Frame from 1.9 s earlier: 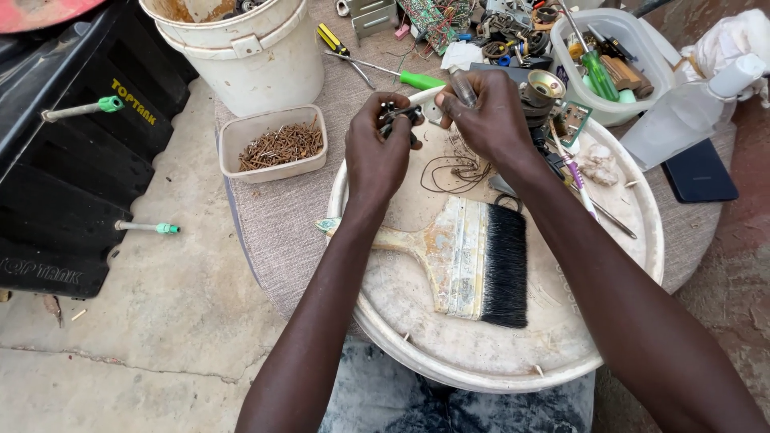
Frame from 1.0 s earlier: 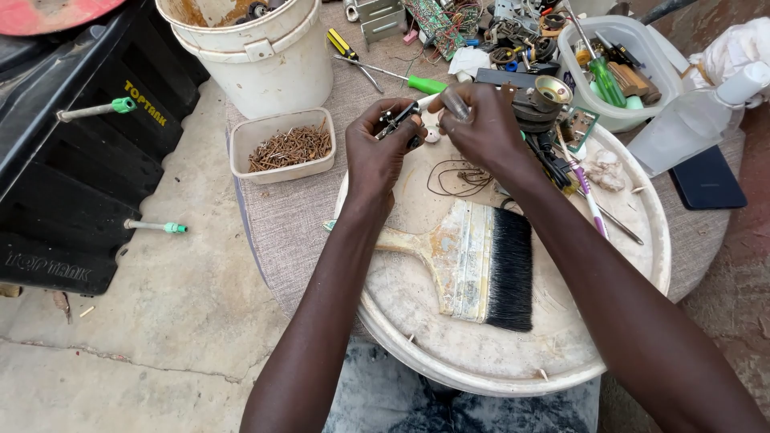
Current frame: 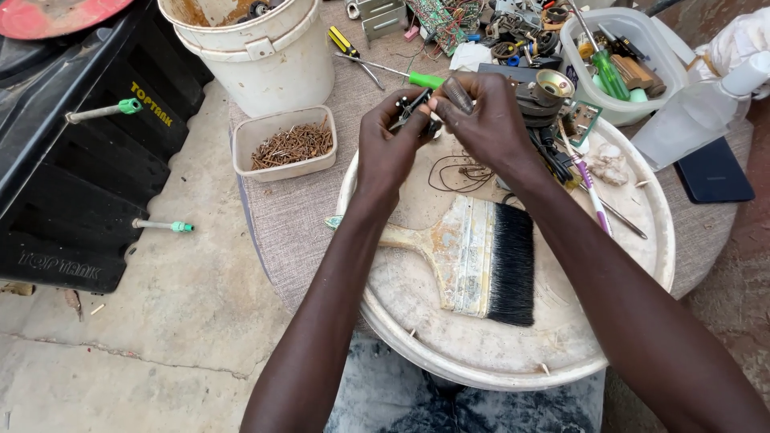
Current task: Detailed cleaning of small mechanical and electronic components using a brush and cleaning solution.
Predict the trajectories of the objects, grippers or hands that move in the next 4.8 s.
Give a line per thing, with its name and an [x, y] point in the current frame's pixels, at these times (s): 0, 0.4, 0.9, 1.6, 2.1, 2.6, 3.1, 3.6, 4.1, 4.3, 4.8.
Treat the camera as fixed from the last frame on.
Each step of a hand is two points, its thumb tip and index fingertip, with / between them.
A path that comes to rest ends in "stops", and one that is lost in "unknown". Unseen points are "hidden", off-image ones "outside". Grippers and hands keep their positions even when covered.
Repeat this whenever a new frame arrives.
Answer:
right hand: [429, 99]/[433, 112] [428, 101]/[435, 108] [433, 103]/[446, 114] [435, 100]/[437, 103] [433, 95]/[441, 112] [439, 90]/[450, 123] [435, 102]/[438, 104] [439, 90]/[458, 127] [436, 90]/[464, 123] [438, 93]/[458, 114] [445, 87]/[454, 102]

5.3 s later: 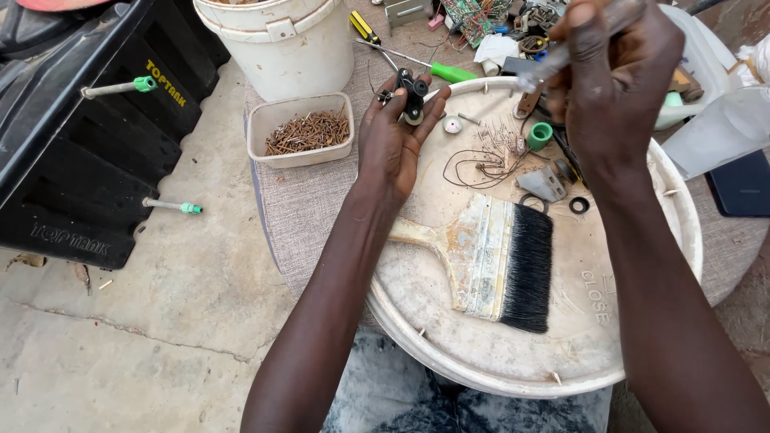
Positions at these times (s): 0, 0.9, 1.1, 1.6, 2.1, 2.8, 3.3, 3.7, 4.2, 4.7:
small black mechanical component: [408, 94] [397, 91] [389, 91] [383, 94] [388, 94] [388, 94] [388, 95] [387, 94] [389, 94] [408, 90]
clear-handled screwdriver: [541, 72] [494, 75] [479, 84] [466, 96] [480, 95] [486, 84] [483, 89] [482, 87] [484, 89] [501, 92]
left hand: [403, 91]/[402, 79] [393, 91]/[390, 69] [382, 93]/[379, 76] [376, 96]/[375, 82] [382, 93]/[379, 78] [382, 94]/[379, 76] [380, 94]/[378, 78] [379, 96]/[374, 79] [381, 96]/[378, 80] [392, 91]/[401, 73]
right hand: [580, 5]/[561, 33] [510, 35]/[505, 54] [482, 53]/[486, 76] [469, 98]/[468, 90] [484, 70]/[509, 80] [499, 83]/[504, 66] [499, 68]/[511, 82] [486, 82]/[502, 69] [490, 69]/[504, 58] [468, 88]/[472, 103]

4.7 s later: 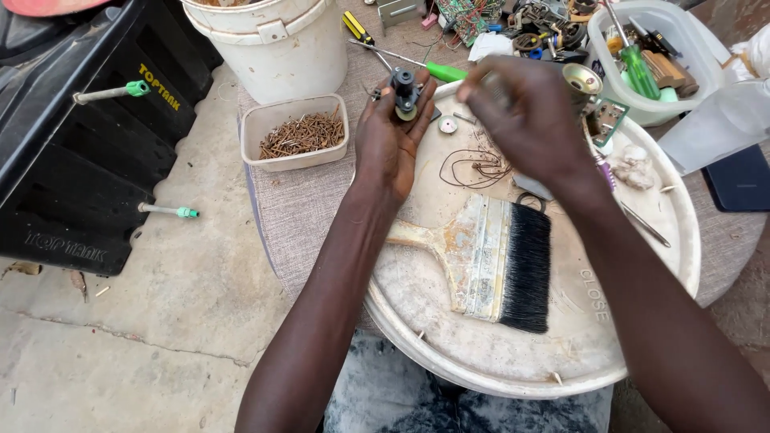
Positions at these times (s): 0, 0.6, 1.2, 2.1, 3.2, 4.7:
small black mechanical component: [403, 91] [444, 88] [420, 97] [423, 80] [448, 76] [456, 80]
clear-handled screwdriver: [497, 93] [492, 99] [473, 115] [489, 101] [529, 89] [539, 92]
small greenish round washer: [407, 114] [442, 117] [426, 122] [435, 163] stops
left hand: [387, 93]/[395, 74] [438, 95]/[427, 70] [410, 90]/[418, 91] [422, 87]/[409, 66] [434, 79]/[437, 65] [439, 79]/[444, 67]
right hand: [463, 89]/[468, 104] [456, 97]/[468, 112] [436, 126]/[434, 113] [442, 104]/[444, 78] [480, 69]/[472, 62] [483, 68]/[484, 77]

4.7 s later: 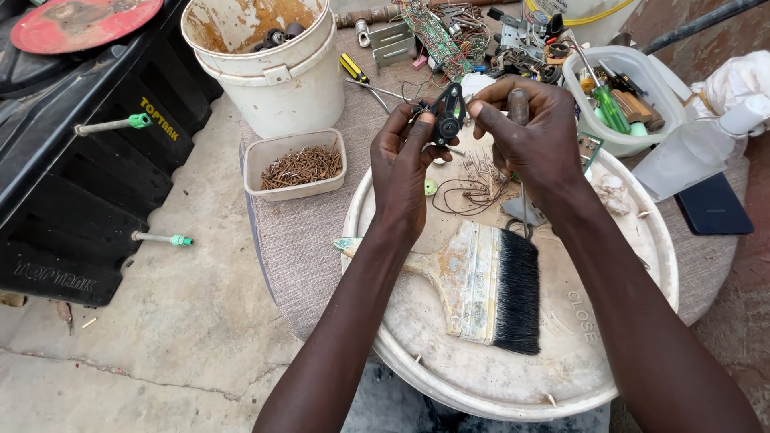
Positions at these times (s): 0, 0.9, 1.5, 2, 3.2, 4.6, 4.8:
small black mechanical component: [445, 115] [397, 170] [398, 170] [403, 195] [403, 277] [415, 314] [427, 316]
clear-handled screwdriver: [520, 126] [519, 28] [377, 112] stops
wide paintbrush with black bristles: [456, 275] [456, 275] [456, 275] [456, 275] outside outside outside
left hand: [430, 115]/[435, 104] [385, 174]/[387, 159] [389, 182]/[386, 166] [390, 207]/[388, 189] [392, 267]/[400, 258] [410, 300]/[415, 290] [432, 321]/[424, 294]
right hand: [469, 105]/[471, 113] outside/[519, 3] [415, 109]/[402, 83] [416, 330]/[433, 251] outside/[528, 419] outside outside

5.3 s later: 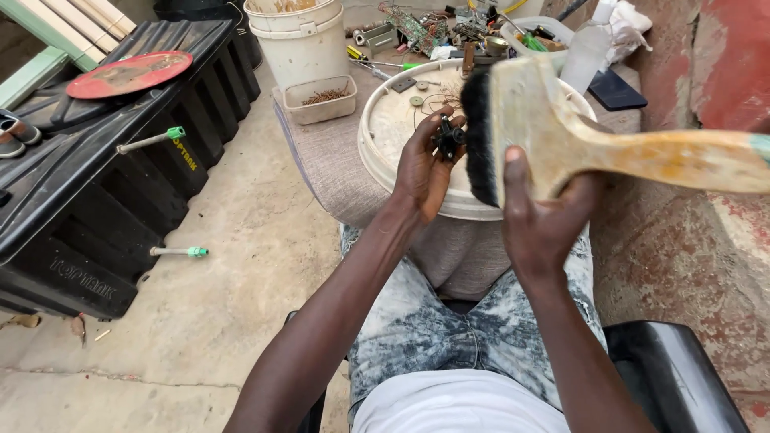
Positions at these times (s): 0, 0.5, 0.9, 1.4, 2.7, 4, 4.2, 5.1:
small black mechanical component: [448, 137] [417, 123] [408, 120] [423, 118] [404, 126] [395, 130] [398, 133] [412, 132]
wide paintbrush with black bristles: [568, 142] [518, 142] [508, 143] [562, 114] [520, 151] [465, 166] [501, 132] [531, 134]
left hand: [438, 120]/[448, 107] [405, 113]/[418, 101] [393, 110]/[406, 104] [416, 113]/[399, 103] [393, 125]/[396, 103] [392, 119]/[407, 115] [380, 121]/[398, 119] [411, 109]/[418, 111]
right hand: [512, 158]/[550, 131] [457, 161]/[482, 170] [473, 173]/[499, 163] [510, 132]/[556, 110] [484, 178]/[497, 158] [449, 191]/[467, 196] [457, 162]/[473, 167] [492, 159]/[514, 128]

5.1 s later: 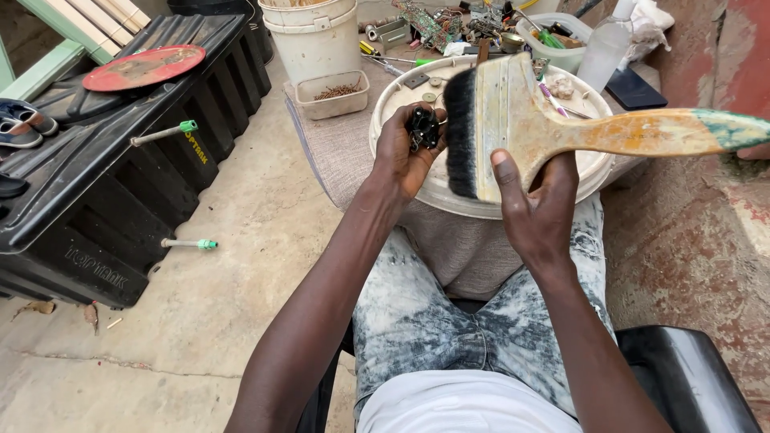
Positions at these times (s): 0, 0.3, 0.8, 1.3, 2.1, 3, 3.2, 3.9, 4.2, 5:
small black mechanical component: [422, 129] [409, 126] [410, 128] [426, 88] [447, 56] [412, 82] [417, 78] [413, 75] [409, 84] [405, 100]
wide paintbrush with black bristles: [545, 131] [493, 150] [521, 130] [619, 53] [569, 37] [509, 75] [490, 68] [502, 48] [485, 64] outside
left hand: [422, 105]/[429, 107] [410, 108]/[419, 104] [406, 113]/[418, 109] [410, 66]/[422, 65] [448, 68]/[461, 46] [402, 70]/[408, 66] [413, 69]/[420, 59] [406, 64]/[412, 61] [404, 70]/[409, 67] [401, 93]/[403, 88]
right hand: [504, 156]/[527, 125] [476, 176]/[482, 167] [476, 156]/[495, 157] [583, 82]/[600, 46] [542, 54]/[566, 34] [489, 93]/[501, 107] [471, 87]/[492, 95] [484, 65]/[495, 55] [465, 78]/[477, 71] outside

